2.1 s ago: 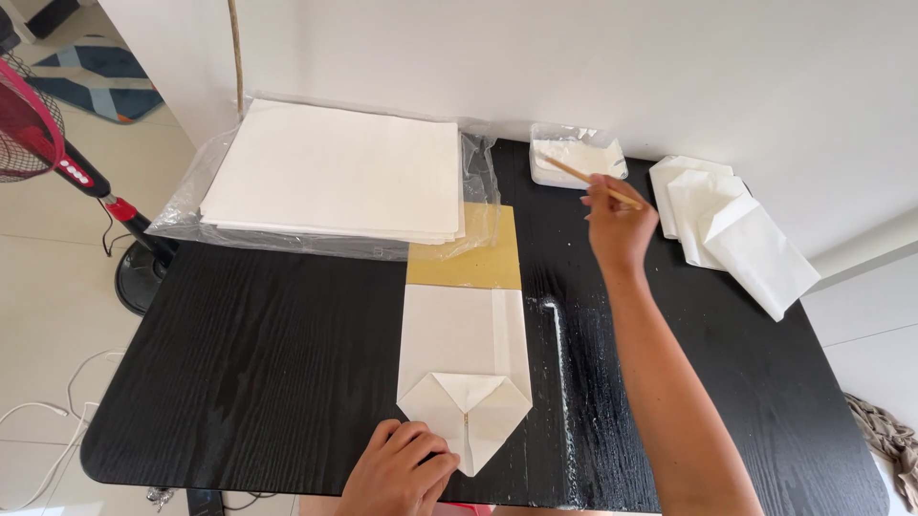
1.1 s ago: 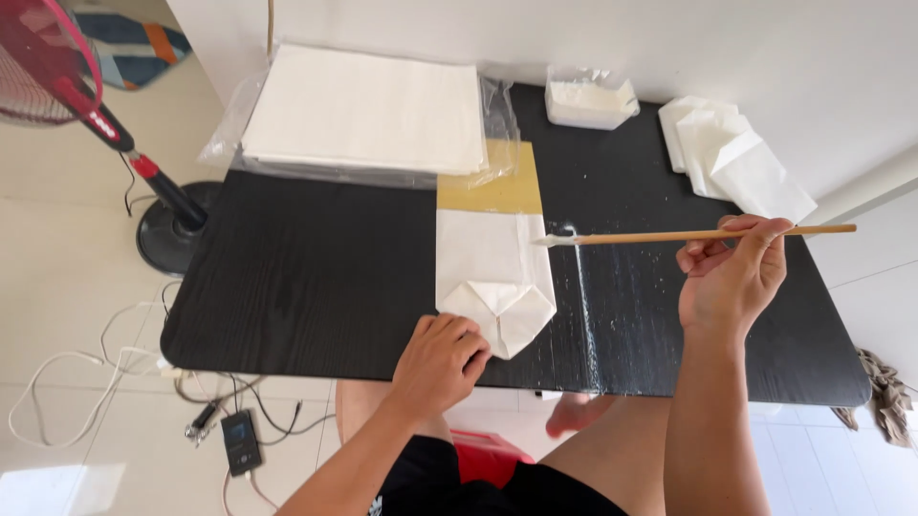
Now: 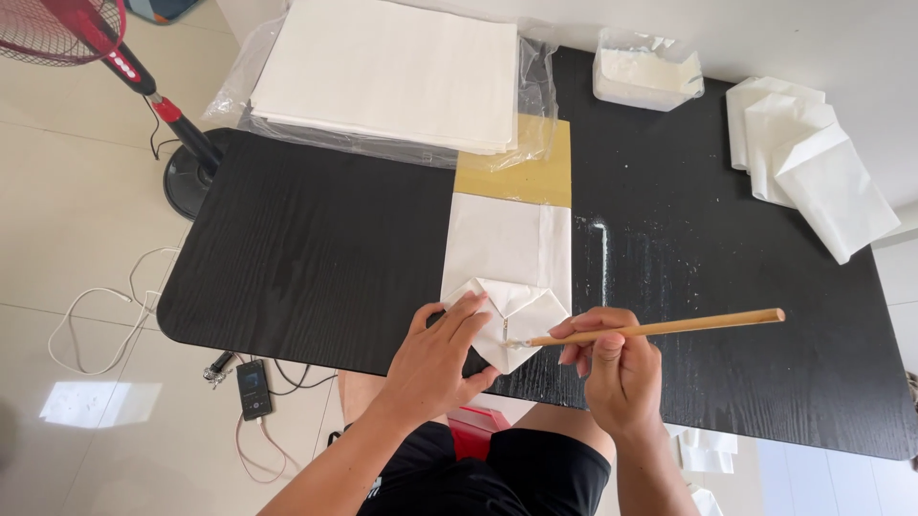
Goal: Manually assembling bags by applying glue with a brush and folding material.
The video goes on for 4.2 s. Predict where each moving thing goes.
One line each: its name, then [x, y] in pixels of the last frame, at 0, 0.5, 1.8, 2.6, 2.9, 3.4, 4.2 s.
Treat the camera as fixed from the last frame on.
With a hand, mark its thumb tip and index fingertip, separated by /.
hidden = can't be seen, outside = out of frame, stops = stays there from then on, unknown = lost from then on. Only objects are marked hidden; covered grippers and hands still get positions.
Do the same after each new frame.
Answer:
wooden glue brush: [645, 330] [635, 390] [645, 472] [668, 401] [620, 378] [672, 392] [658, 387]
white paper bag with yellow cardboard insert: [511, 242] [506, 250] [505, 275] stops
left hand: [495, 369]/[488, 320] [497, 403]/[481, 313] [483, 396]/[478, 346] [470, 391]/[461, 344] stops
right hand: [610, 335]/[575, 329] [576, 385]/[550, 380] [581, 453]/[561, 432] [616, 390]/[601, 386] [573, 374]/[563, 371] [615, 384]/[604, 385] [608, 381]/[596, 382]

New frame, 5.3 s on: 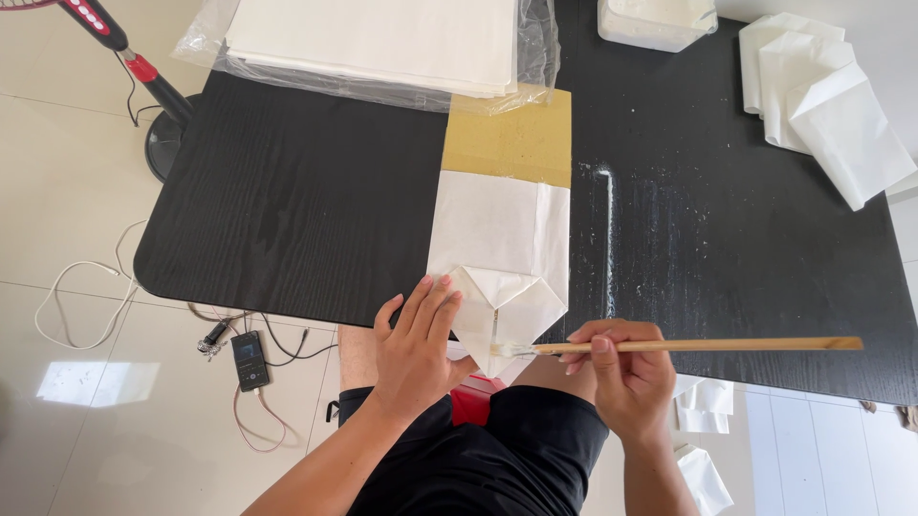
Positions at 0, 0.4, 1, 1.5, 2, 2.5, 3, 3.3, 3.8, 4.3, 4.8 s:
wooden glue brush: [677, 345] [718, 363] [690, 346] [652, 332] [680, 352] [704, 353] [699, 349] [670, 355] [674, 363] [687, 372] [636, 321]
right hand: [603, 338]/[603, 341] [636, 351]/[640, 355] [607, 336]/[608, 343] [576, 327]/[576, 335] [593, 340]/[594, 346] [615, 344]/[621, 354] [614, 344]/[619, 353] [588, 351]/[592, 357] [590, 358]/[594, 364] [596, 365]/[602, 370] [563, 316]/[563, 327]

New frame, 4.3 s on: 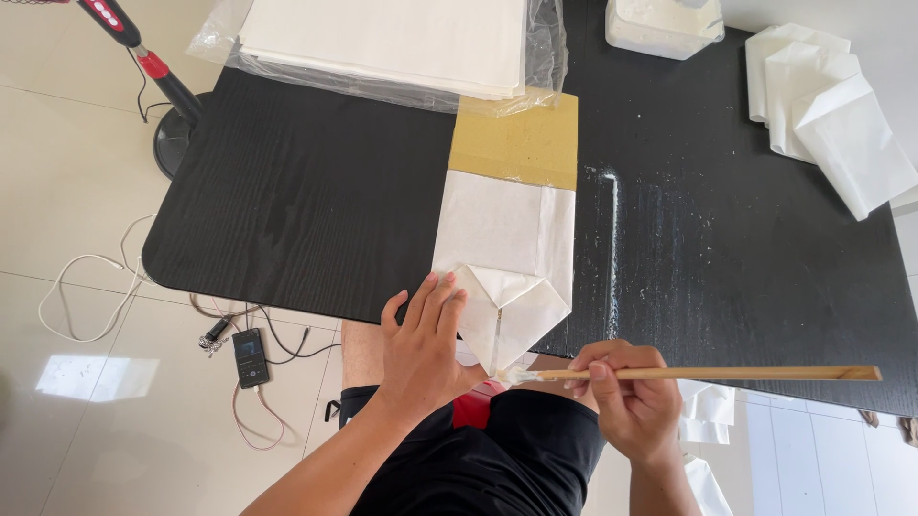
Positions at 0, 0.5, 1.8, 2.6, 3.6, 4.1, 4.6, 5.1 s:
wooden glue brush: [691, 373] [641, 321] [731, 372] [703, 418] [704, 411] [635, 374] [666, 417] [669, 378]
left hand: [508, 358]/[460, 298] [496, 351]/[464, 298] [498, 349]/[460, 297] [480, 346]/[461, 297] [477, 348]/[461, 295] [482, 339]/[462, 292] [485, 341]/[460, 295] [501, 346]/[461, 297]
right hand: [600, 364]/[606, 370] [568, 316]/[567, 327] [655, 354]/[660, 359] [601, 399]/[605, 388] [601, 384]/[601, 385] [554, 355]/[554, 352] [576, 391]/[577, 394] [591, 363]/[589, 356]

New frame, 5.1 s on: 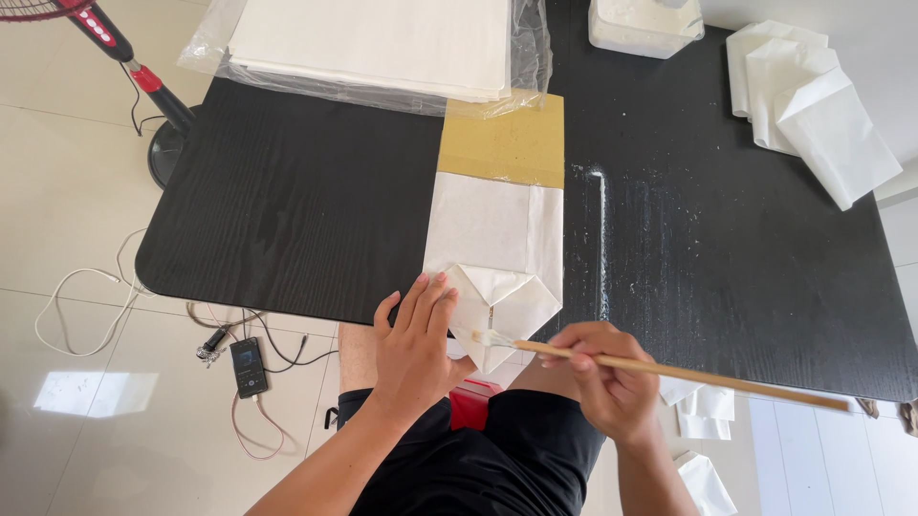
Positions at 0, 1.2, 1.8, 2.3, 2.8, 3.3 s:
wooden glue brush: [657, 368] [650, 336] [651, 342] [696, 360] [686, 350] [659, 352]
right hand: [581, 357]/[578, 350] [584, 337]/[578, 336] [583, 339]/[576, 342] [624, 352]/[615, 354] [606, 349]/[594, 351] [581, 355]/[568, 355]

